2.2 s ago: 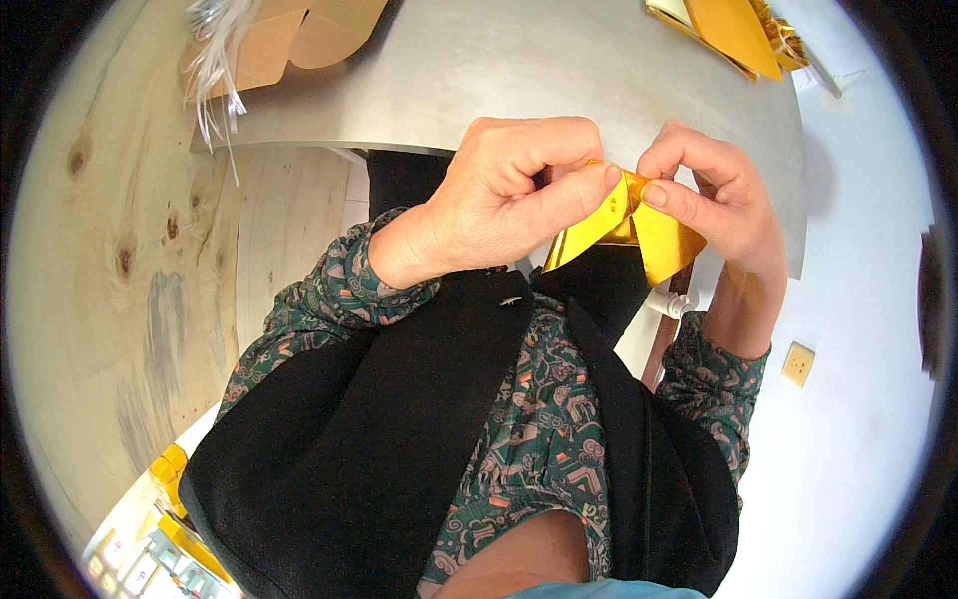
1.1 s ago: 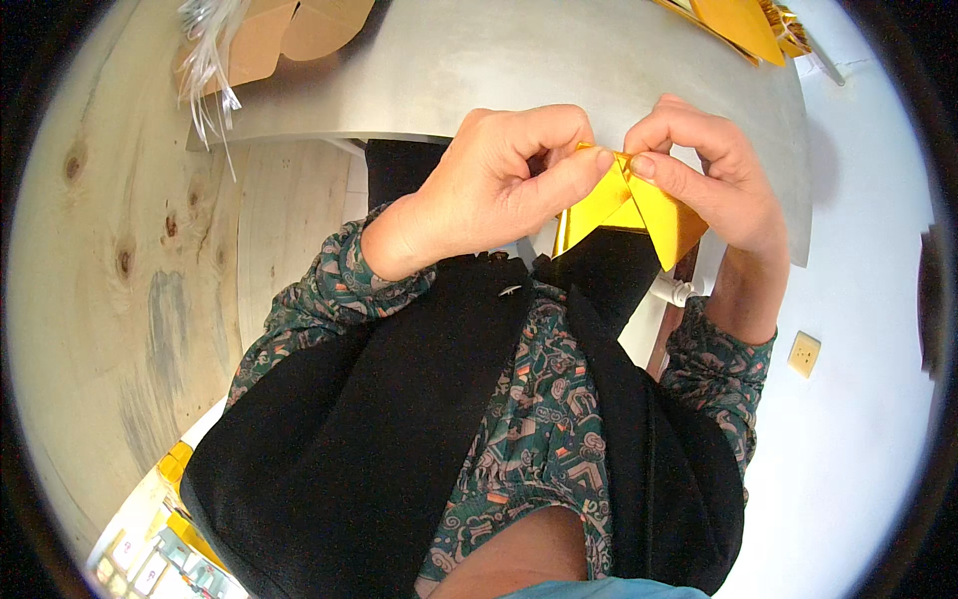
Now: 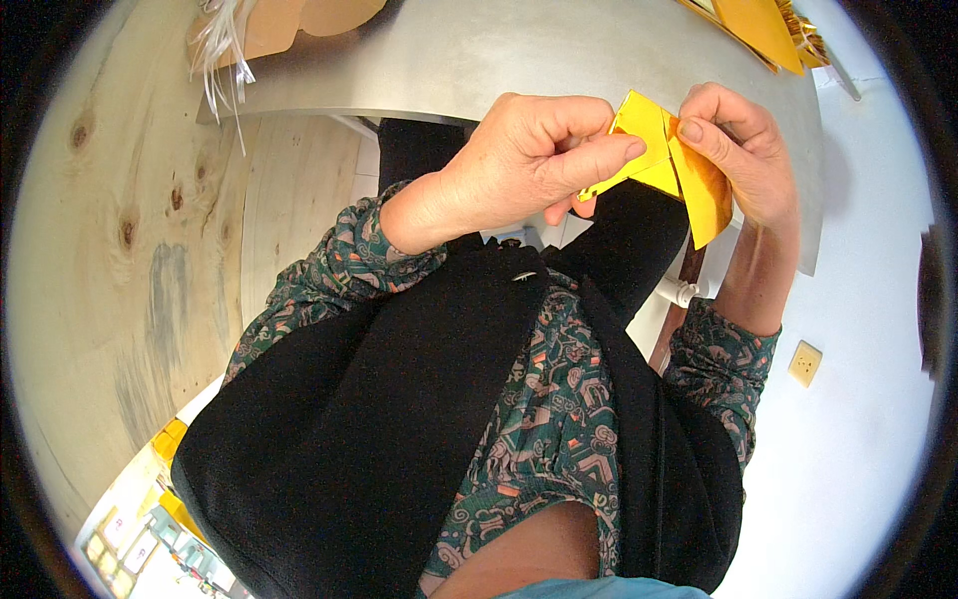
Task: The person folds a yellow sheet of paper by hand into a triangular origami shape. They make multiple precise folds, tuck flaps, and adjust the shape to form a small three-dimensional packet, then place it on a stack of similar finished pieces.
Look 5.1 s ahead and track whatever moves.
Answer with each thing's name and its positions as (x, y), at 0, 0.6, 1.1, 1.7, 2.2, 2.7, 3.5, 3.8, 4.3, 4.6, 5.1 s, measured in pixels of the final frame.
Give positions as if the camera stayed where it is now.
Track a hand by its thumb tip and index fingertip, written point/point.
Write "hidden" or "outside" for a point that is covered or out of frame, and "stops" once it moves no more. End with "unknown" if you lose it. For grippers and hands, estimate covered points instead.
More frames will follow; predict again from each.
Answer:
gold foil origami paper: (662, 159) (664, 159) (664, 156) (638, 161) (650, 167) (627, 184) (606, 17) (624, 15) (653, 5) outside outside
left hand: (635, 149)/(591, 183) (628, 152)/(598, 181) (622, 157)/(597, 156) (608, 100)/(582, 118) (610, 156)/(574, 157) (615, 149)/(611, 145) (608, 76)/(623, 74) (603, 17)/(600, 35) (640, 0)/(628, 14) outside/(611, 5) outside
right hand: (681, 124)/(681, 136) (681, 126)/(679, 134) (677, 133)/(678, 139) (658, 134)/(659, 141) (661, 135)/(663, 144) (645, 162)/(644, 158) (628, 100)/(632, 69) (710, 68)/(720, 35) outside/(668, 19) (644, 4)/(642, 12) (641, 12)/(631, 11)

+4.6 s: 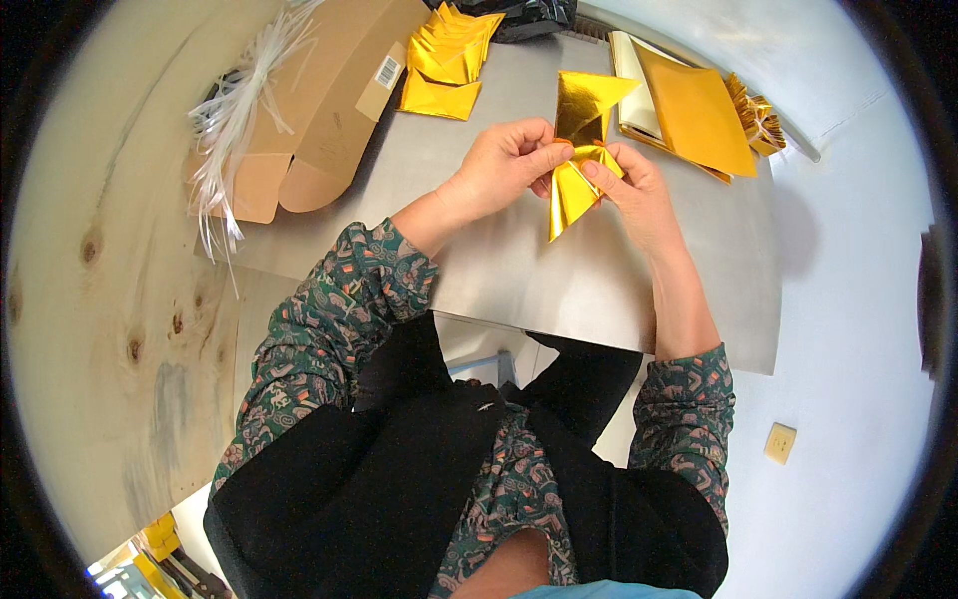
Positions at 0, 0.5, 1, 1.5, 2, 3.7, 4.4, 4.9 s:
gold foil origami paper: (581, 147) (574, 145) (567, 135) (577, 136) (591, 118) (566, 140) stops
left hand: (570, 151)/(556, 167) (558, 143)/(547, 159) (554, 136)/(541, 154) (560, 152)/(555, 153) (564, 170)/(570, 135) (558, 160)/(563, 153) (558, 166)/(566, 158) (559, 168)/(566, 160)
right hand: (588, 160)/(587, 167) (586, 166)/(578, 164) (593, 178)/(582, 157) (600, 178)/(592, 160) (609, 166)/(604, 155) (603, 162)/(601, 140) (601, 160)/(594, 153) (601, 161)/(594, 156)

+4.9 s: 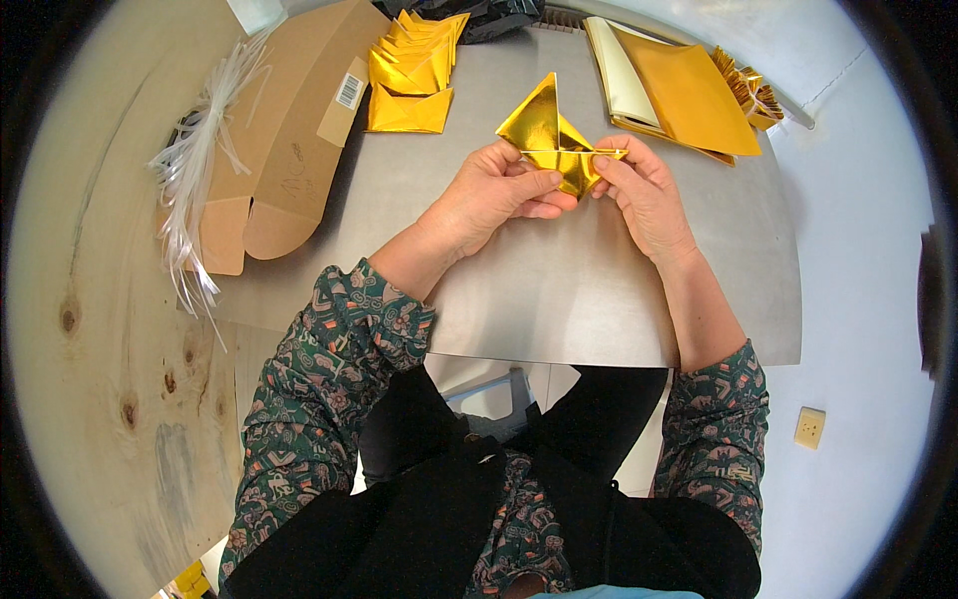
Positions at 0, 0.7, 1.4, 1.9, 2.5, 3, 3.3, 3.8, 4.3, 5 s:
left hand: (554, 171)/(560, 161) (553, 169)/(561, 159) (557, 159)/(562, 156) (543, 146)/(549, 151) (542, 147)/(548, 151) (547, 152)/(551, 156) (542, 148)/(547, 152) (540, 144)/(548, 150) (542, 150)/(548, 152) (544, 154)/(551, 153)
right hand: (599, 157)/(590, 153) (601, 154)/(589, 150) (595, 162)/(590, 152) (604, 147)/(590, 153) (593, 156)/(582, 164) (585, 166)/(573, 164) (589, 162)/(579, 168) (589, 167)/(584, 173) stops

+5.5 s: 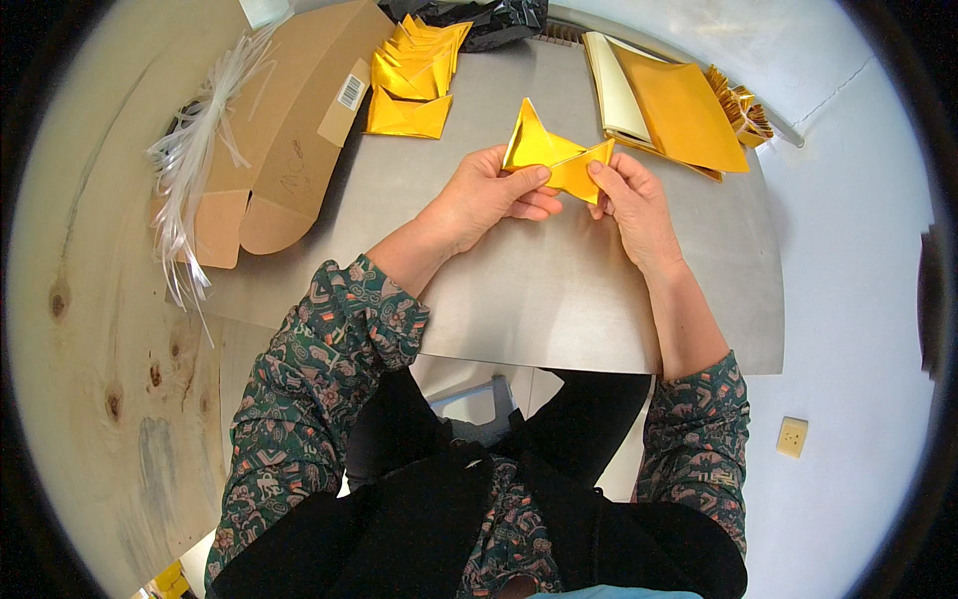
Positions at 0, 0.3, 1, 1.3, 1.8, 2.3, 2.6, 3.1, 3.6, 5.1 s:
right hand: (594, 161)/(585, 173) (595, 162)/(589, 175) (605, 156)/(596, 169) (606, 159)/(601, 171) (612, 153)/(598, 168) (612, 157)/(601, 171) (611, 160)/(602, 169) (612, 152)/(599, 167) (597, 168)/(588, 175) (588, 177)/(581, 198)

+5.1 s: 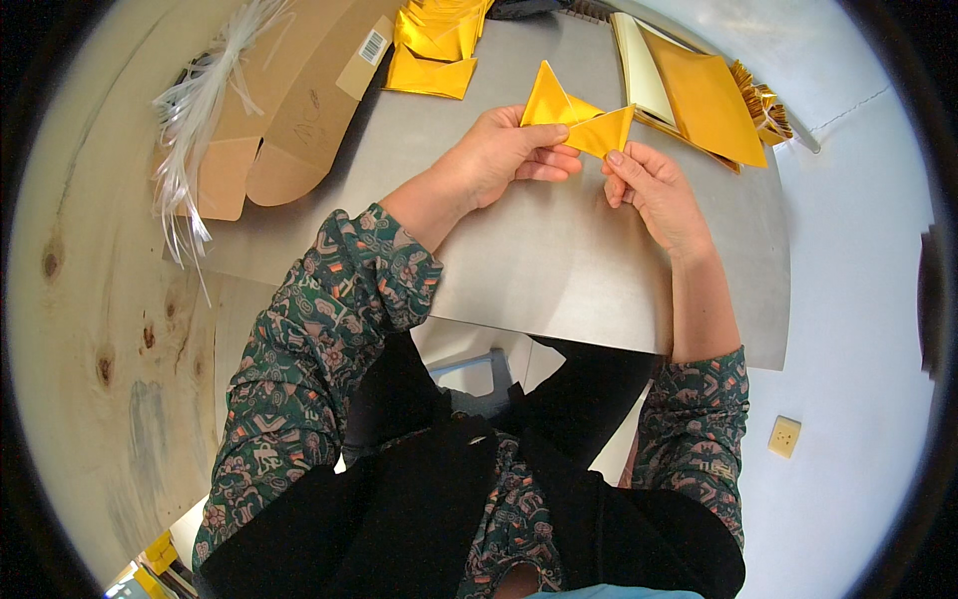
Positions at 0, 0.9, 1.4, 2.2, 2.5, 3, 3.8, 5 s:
gold foil origami paper: (576, 120) (587, 137) (596, 130) (574, 135) (575, 142) (592, 128) (613, 145) (603, 163)
left hand: (563, 123)/(570, 128) (567, 115)/(575, 138) (569, 112)/(578, 135) (581, 139)/(583, 146) (580, 139)/(578, 142) (576, 171)/(586, 156) (597, 156)/(589, 146) (590, 154)/(580, 159)
right hand: (612, 151)/(603, 171) (596, 167)/(609, 146) (621, 149)/(630, 137) (605, 162)/(610, 135) (602, 155)/(596, 140) (675, 128)/(681, 106) (642, 151)/(647, 125) (617, 162)/(614, 140)

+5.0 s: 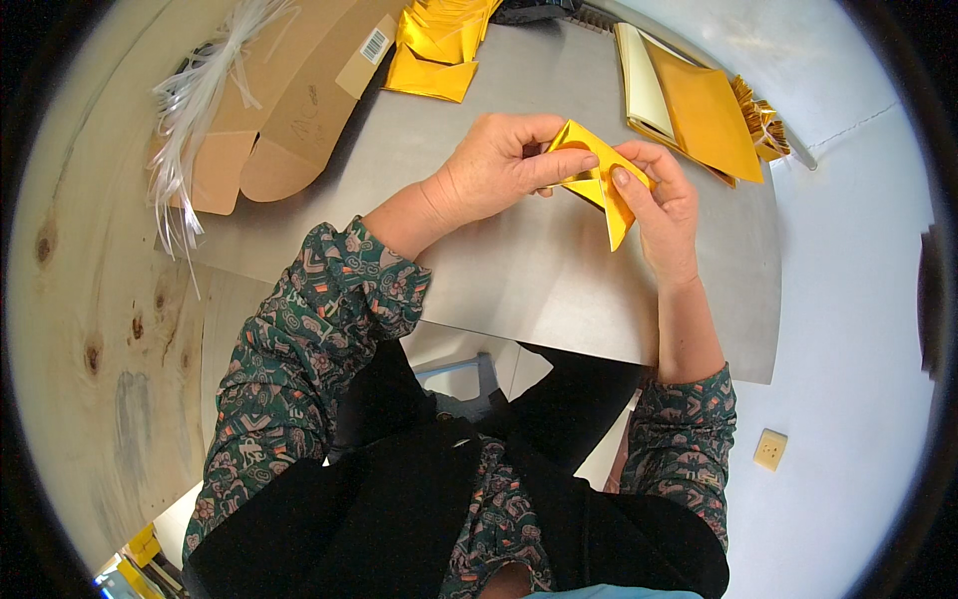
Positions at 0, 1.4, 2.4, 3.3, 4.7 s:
gold foil origami paper: (602, 172) (597, 201) (590, 201) (601, 193) (596, 165)
left hand: (589, 163)/(579, 167) (595, 183)/(582, 183) (583, 152)/(562, 158) (585, 163)/(570, 164) (573, 144)/(574, 147)
right hand: (616, 172)/(613, 150) (594, 187)/(595, 181) (599, 184)/(601, 184) (613, 171)/(610, 172) (625, 155)/(619, 144)

